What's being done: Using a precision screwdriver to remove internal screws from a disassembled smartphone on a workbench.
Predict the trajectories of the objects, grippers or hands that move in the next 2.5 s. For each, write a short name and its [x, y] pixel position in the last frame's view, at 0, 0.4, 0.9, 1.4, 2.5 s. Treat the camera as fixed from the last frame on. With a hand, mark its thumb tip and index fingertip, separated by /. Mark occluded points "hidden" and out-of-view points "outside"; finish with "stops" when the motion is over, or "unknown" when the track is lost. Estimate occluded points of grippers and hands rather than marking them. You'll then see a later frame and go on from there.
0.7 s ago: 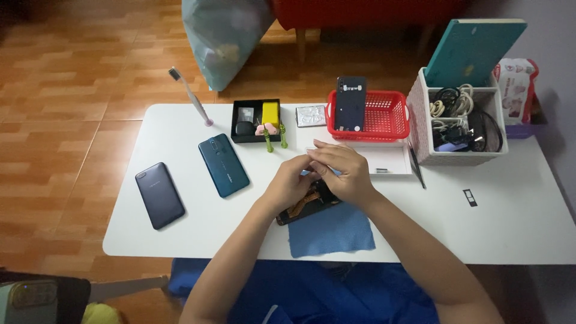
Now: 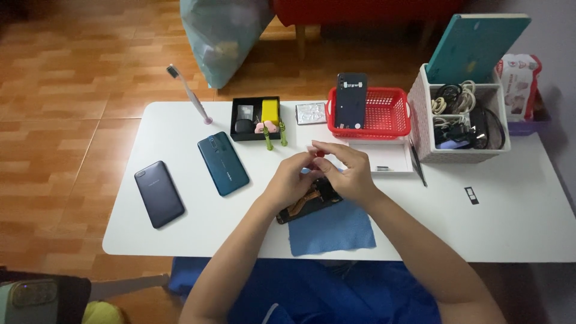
small red precision screwdriver: [317, 157] [317, 158] [311, 167] stops
right hand: [312, 160]/[311, 145] [313, 158]/[309, 148] [308, 161]/[306, 157] [312, 159]/[308, 154] [314, 161]/[309, 152]

